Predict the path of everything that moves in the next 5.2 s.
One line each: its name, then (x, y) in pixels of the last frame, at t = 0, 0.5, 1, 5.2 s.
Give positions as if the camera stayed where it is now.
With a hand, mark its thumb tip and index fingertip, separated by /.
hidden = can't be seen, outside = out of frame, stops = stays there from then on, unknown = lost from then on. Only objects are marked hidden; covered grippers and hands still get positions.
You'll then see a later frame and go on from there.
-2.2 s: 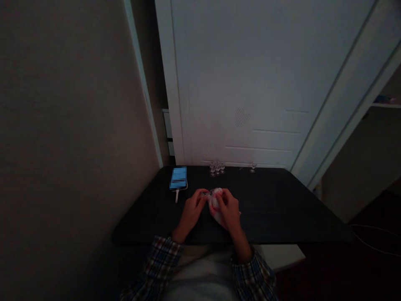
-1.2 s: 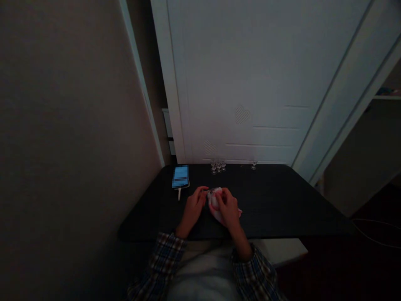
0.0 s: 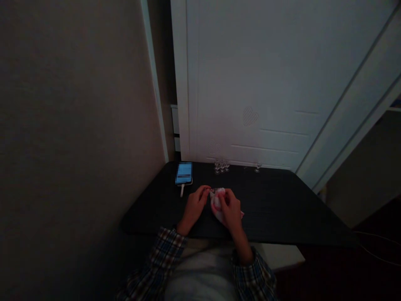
pink and white cloth: (218, 205) (218, 205) (219, 204) (243, 220)
left hand: (209, 191)/(212, 189) (209, 191)/(213, 190) (210, 192)/(212, 188) (225, 203)/(226, 192)

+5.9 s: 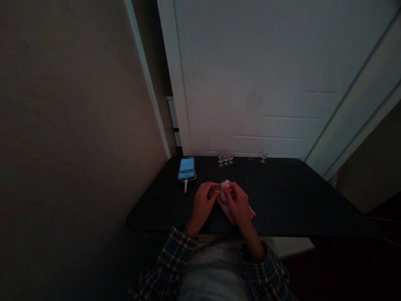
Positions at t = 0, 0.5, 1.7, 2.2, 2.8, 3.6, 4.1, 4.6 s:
left hand: (219, 193)/(220, 187) (218, 193)/(222, 185) (217, 191)/(218, 187) (216, 191)/(216, 183) (216, 191)/(217, 185) (215, 191)/(213, 180) (217, 192)/(218, 186) (215, 191)/(217, 186)

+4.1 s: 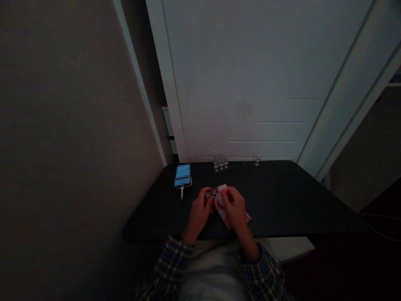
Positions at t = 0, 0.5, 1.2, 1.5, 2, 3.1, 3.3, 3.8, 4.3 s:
left hand: (213, 197)/(214, 192) (211, 197)/(213, 191) (211, 196)/(213, 194) (213, 198)/(214, 193) (208, 196)/(207, 185) (211, 198)/(210, 192) (210, 197)/(210, 194) (211, 198)/(209, 194) (210, 198)/(212, 195)
right hand: (224, 192)/(222, 194) (223, 192)/(221, 195) (223, 194)/(220, 192) (224, 193)/(220, 193) (222, 194)/(219, 194) (224, 196)/(220, 193) (220, 199)/(217, 191) stops

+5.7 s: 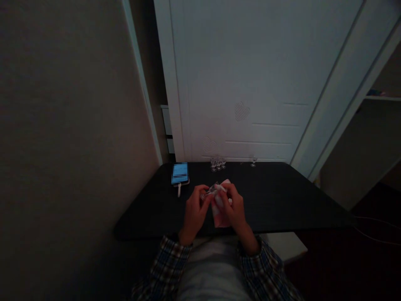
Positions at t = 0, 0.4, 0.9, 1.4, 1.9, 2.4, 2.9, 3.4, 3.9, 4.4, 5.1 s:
left hand: (210, 195)/(209, 190) (210, 195)/(212, 191) (211, 195)/(212, 191) (212, 195)/(210, 189) (210, 195)/(211, 191) (210, 195)/(212, 194) (211, 195)/(207, 188) (211, 195)/(210, 198) stops

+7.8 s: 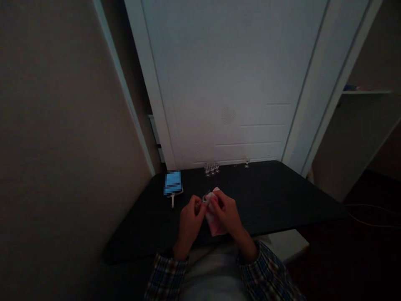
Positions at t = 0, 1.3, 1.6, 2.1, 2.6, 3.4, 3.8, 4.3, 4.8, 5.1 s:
left hand: (205, 203)/(204, 207) (208, 203)/(206, 207) (208, 203)/(206, 207) (208, 203)/(206, 207) (208, 203)/(206, 207) (201, 201)/(198, 193) (197, 200)/(199, 193) (204, 201)/(199, 193) stops

